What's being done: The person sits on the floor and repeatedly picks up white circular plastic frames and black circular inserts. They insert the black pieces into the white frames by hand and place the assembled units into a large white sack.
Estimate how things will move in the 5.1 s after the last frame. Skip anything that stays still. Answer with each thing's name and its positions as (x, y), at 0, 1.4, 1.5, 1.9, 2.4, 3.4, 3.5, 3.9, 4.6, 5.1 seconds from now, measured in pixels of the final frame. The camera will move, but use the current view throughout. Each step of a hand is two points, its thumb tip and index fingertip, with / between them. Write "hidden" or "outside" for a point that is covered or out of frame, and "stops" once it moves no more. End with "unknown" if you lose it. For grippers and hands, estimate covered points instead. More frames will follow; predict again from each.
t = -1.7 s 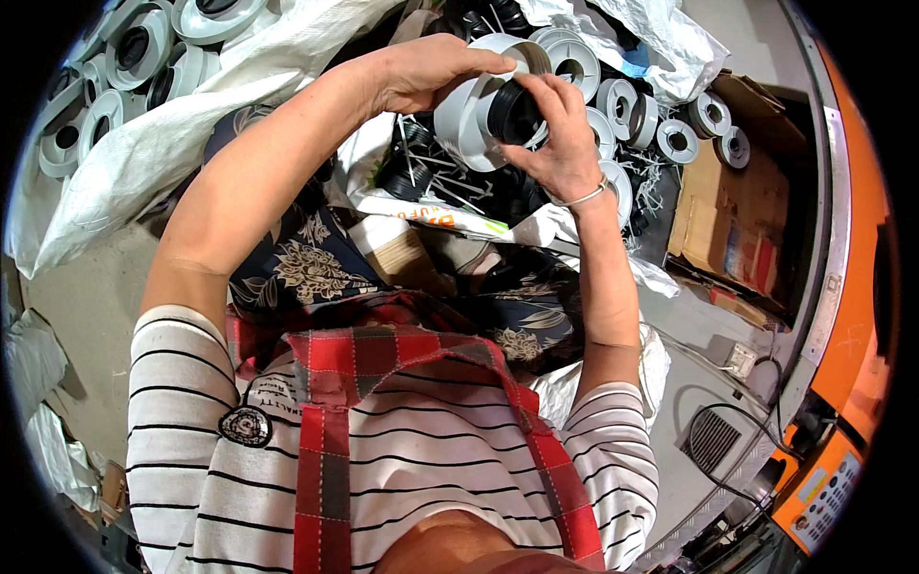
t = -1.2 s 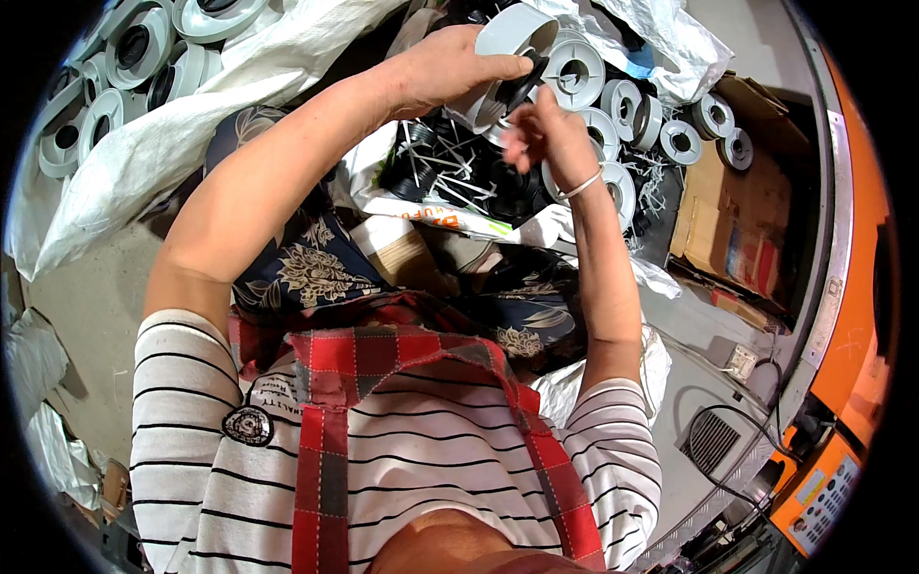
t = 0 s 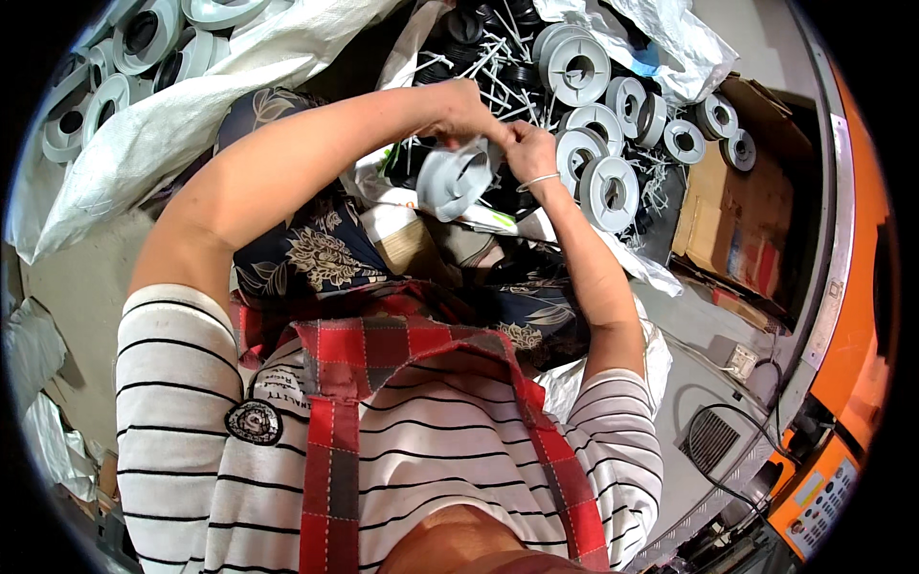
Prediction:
white circular plastic frame: (458, 178) (519, 75) (545, 16) hidden hidden hidden hidden hidden hidden hidden
black circular insert: hidden (539, 88) (559, 37) hidden hidden hidden hidden hidden hidden hidden
white circular plastic frame: (579, 70) (579, 70) (579, 70) (582, 65) (523, 82) (505, 25) (510, 48) outside hidden hidden
white circular plastic frame: (559, 49) (559, 49) (559, 49) (559, 49) (559, 49) (559, 49) (559, 49) (559, 49) (495, 51) (478, 18)
left hand: (507, 134)/(480, 130) (526, 72)/(532, 68) (535, 38)/(535, 20) outside (493, 93)/(532, 55) (537, 35)/(536, 49) (539, 39)/(538, 54) (565, 22)/(549, 10) (490, 81)/(502, 42) (512, 19)/(494, 25)
right hand: (495, 132)/(501, 133) (530, 103)/(544, 78) (559, 76)/(527, 96) (536, 65)/(583, 64) (554, 152)/(536, 99) (526, 78)/(553, 36) (527, 100)/(551, 42) (567, 82)/(534, 108) (546, 39)/(533, 50) (520, 64)/(526, 61)

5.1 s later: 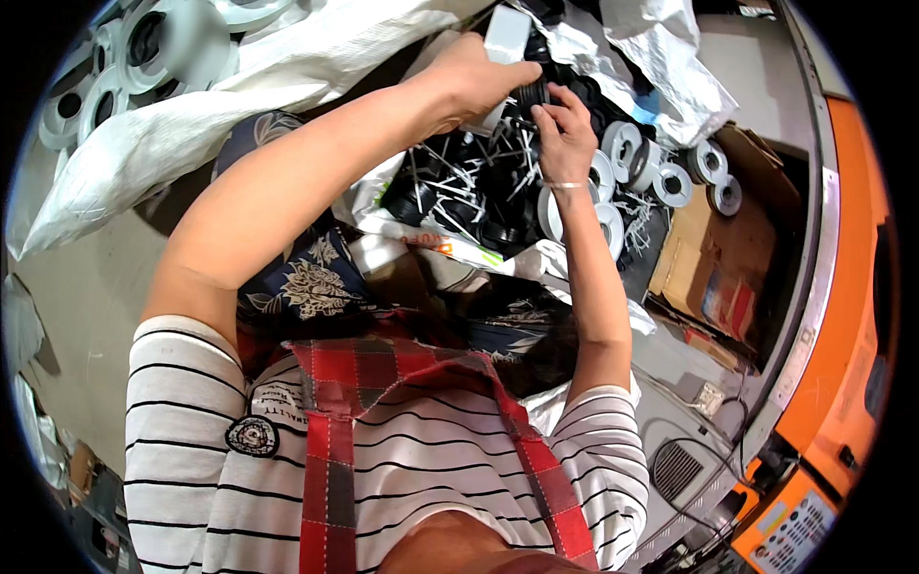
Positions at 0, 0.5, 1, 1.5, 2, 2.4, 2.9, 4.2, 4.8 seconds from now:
white circular plastic frame: (498, 65) (523, 147) (538, 126) (546, 139) (500, 168) hidden hidden hidden hidden
black circular insert: (533, 95) (544, 160) (546, 141) (552, 153) (521, 180) hidden hidden hidden hidden
white circular plastic frame: (556, 210) (556, 210) (556, 210) (556, 210) (556, 210) (565, 205) (516, 129) (530, 164) hidden
left hand: (533, 73)/(513, 74) (545, 123)/(535, 133) (558, 136)/(546, 133) (554, 151)/(541, 144) (536, 140)/(523, 152) (568, 13)/outside (550, 110)/(526, 115) (556, 147)/(542, 151) outside
right hand: (529, 113)/(534, 109) (529, 181)/(566, 128) (523, 165)/(575, 119) (545, 156)/(553, 148) (509, 197)/(536, 150) (549, 166)/(574, 168) (521, 170)/(546, 132) (530, 184)/(552, 149) (586, 175)/(617, 182)

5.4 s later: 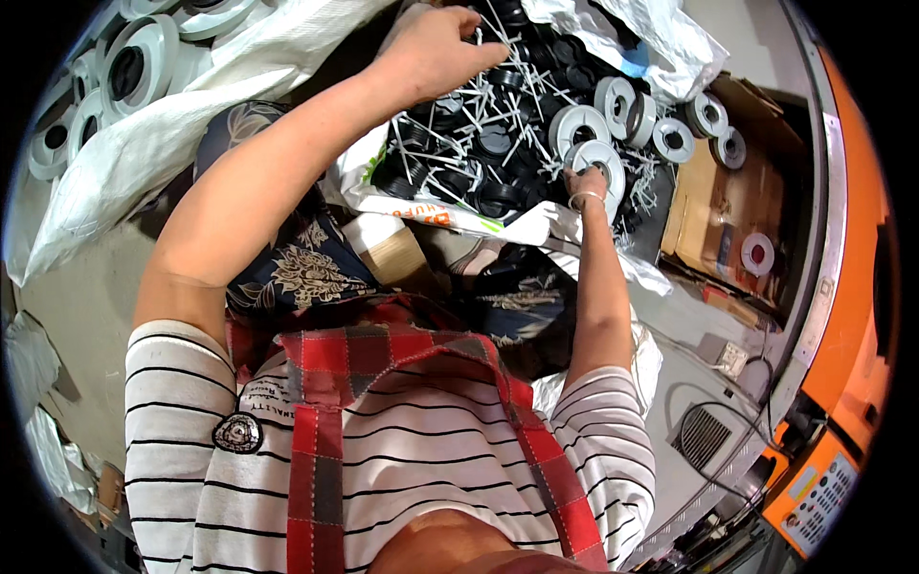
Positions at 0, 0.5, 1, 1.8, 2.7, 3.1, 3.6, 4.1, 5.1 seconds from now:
white circular plastic frame: (593, 175) (497, 112) (534, 119) hidden (598, 46) hidden hidden hidden hidden
black circular insert: hidden hidden (522, 97) hidden (542, 74) hidden hidden hidden hidden
white circular plastic frame: (579, 132) (579, 132) (579, 132) (579, 132) (579, 132) (585, 138) (583, 91) (505, 40) (532, 115)
left hand: (504, 53)/(474, 31) (503, 67)/(499, 74) (514, 67)/(515, 79) outside (538, 100)/(541, 55) unknown
right hand: (566, 162)/(589, 168) (534, 154)/(555, 164) (508, 125)/(528, 100) (564, 96)/(541, 113) (557, 65)/(525, 83) (564, 126)/(595, 128) (636, 98)/(612, 88) (506, 190)/(514, 174) (524, 148)/(556, 90)

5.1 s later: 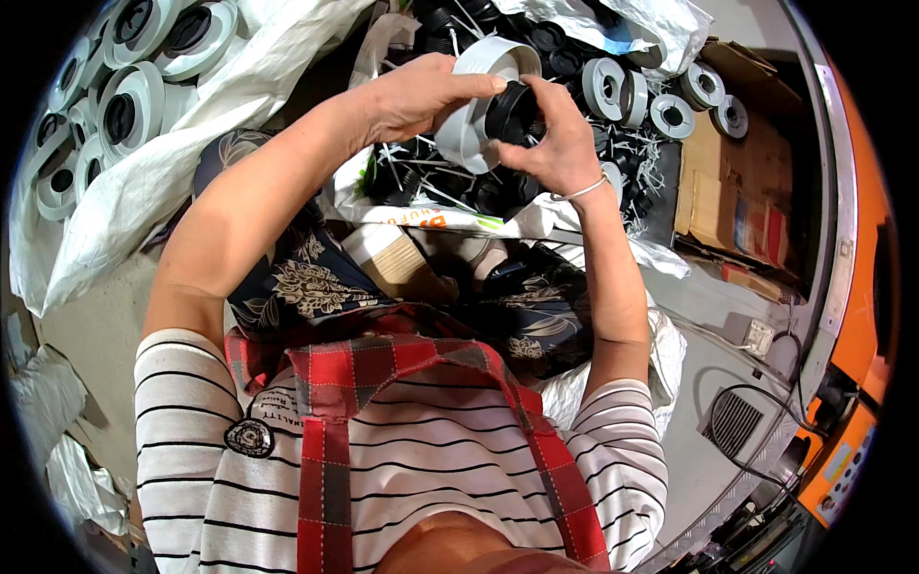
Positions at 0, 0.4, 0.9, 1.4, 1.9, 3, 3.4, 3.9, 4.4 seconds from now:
white circular plastic frame: (485, 103) (503, 70) hidden hidden hidden hidden hidden hidden hidden
black circular insert: (513, 115) (519, 82) hidden hidden hidden hidden hidden hidden hidden
white circular plastic frame: (607, 184) (607, 184) (607, 184) (561, 98) (444, 78) (492, 72) hidden hidden hidden
black circular insert: hidden hidden hidden hidden (552, 139) (511, 88) hidden hidden hidden
white circular plastic frame: (605, 89) (605, 89) (605, 89) (605, 89) (605, 89) (605, 89) (605, 89) (604, 84) (520, 107)
white circular plastic frame: (633, 99) (633, 99) (633, 99) (633, 99) (633, 99) (633, 99) (633, 99) (640, 96) (530, 138)
left hand: (503, 86)/(508, 89) (513, 95)/(507, 66) outside (494, 58)/(470, 34) (472, 66)/(469, 74) (505, 89)/(504, 83) outside (495, 32)/outside (495, 139)/(502, 116)
right hand: (504, 142)/(528, 79) (517, 99)/(515, 105) (580, 127)/(602, 130) (622, 95)/(597, 92) (544, 163)/(553, 158) (515, 110)/(507, 120) (580, 106)/(607, 75) (592, 117)/(601, 102) (539, 140)/(530, 101)

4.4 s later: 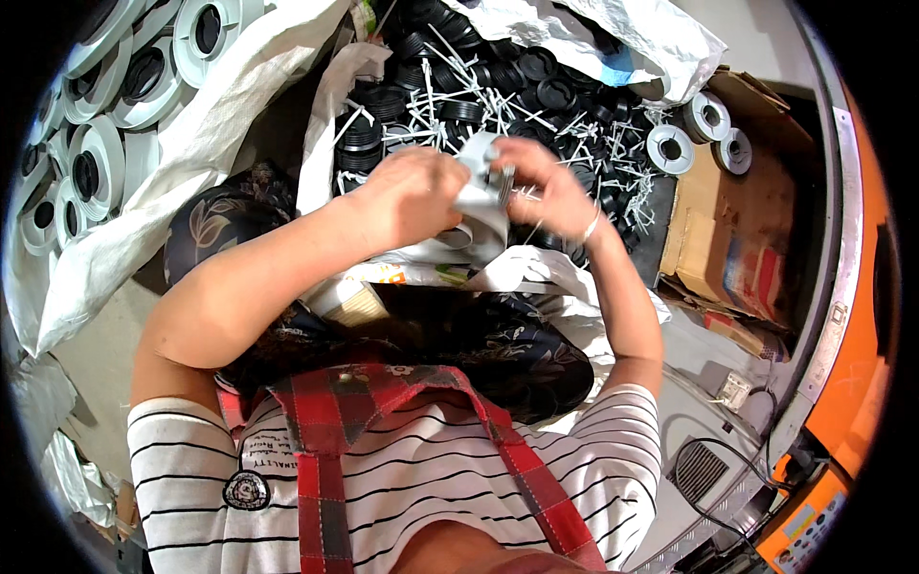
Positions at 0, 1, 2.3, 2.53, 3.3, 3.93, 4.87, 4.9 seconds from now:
white circular plastic frame: (481, 179) (463, 138) hidden hidden hidden hidden hidden hidden
white circular plastic frame: (481, 230) (458, 211) (474, 150) (436, 120) (405, 225) (435, 146) (457, 174) (455, 166)
black circular insert: hidden hidden hidden hidden (432, 212) (509, 191) (482, 180) (475, 187)
left hand: (451, 213)/(462, 186) (474, 122)/(486, 130) (417, 85)/(380, 36) (412, 87)/(409, 89) (419, 174)/(400, 179) (432, 151)/(433, 152) (455, 178)/(463, 168) (454, 176)/(462, 164)
right hand: (507, 205)/(502, 158) (473, 178)/(519, 119) (521, 158)/(523, 168) (505, 108)/(509, 111) (439, 197)/(437, 205) (511, 181)/(517, 165) (486, 179)/(485, 187) (483, 181)/(482, 187)

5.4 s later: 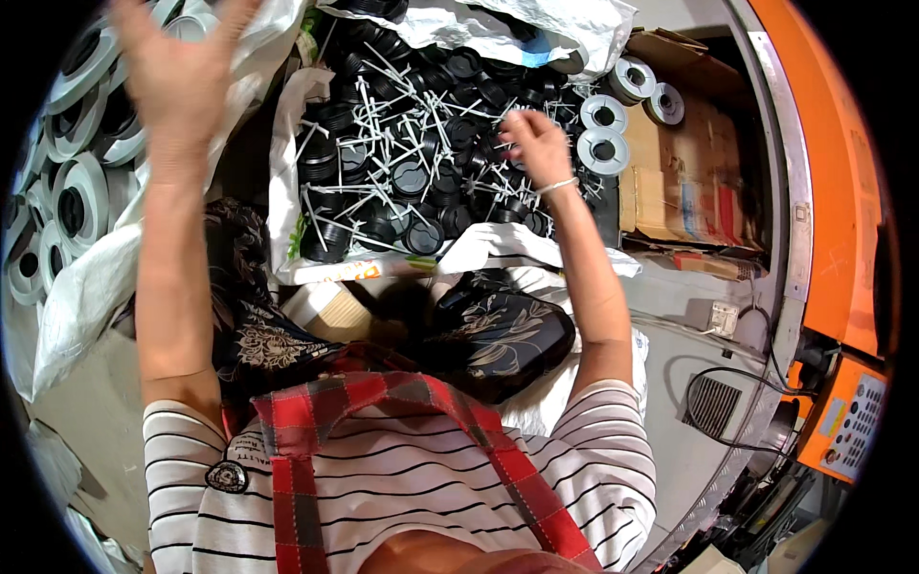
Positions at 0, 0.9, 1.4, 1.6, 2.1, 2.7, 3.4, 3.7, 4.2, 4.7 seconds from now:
white circular plastic frame: hidden (553, 96) (392, 270) stops
white circular plastic frame: (603, 115) (603, 115) (603, 115) (607, 112) (455, 191) (455, 191) (455, 191) (455, 191) hidden hidden
white circular plastic frame: (603, 151) (603, 151) (603, 151) (603, 151) (603, 219) (595, 196) (409, 46) (403, 88) (371, 154) (327, 124)
black circular insert: hidden hidden hidden hidden hidden hidden hidden (450, 95) (434, 147) (426, 106)
left hand: outside (427, 104)/(427, 69) (418, 119)/(414, 93) (421, 118)/(413, 94) (431, 135)/(430, 105) (439, 132)/(438, 105) (434, 76)/(393, 67) (433, 71)/(435, 85) (420, 114)/(424, 120) (419, 128)/(424, 110)
right hand: (510, 112)/(508, 116) (571, 91)/(580, 93) (606, 138)/(605, 121) (601, 148)/(600, 124) (611, 227)/(617, 221) (602, 215)/(611, 214) (489, 153)/(498, 153) (465, 117)/(471, 113) (428, 168)/(436, 106) (445, 97)/(414, 122)

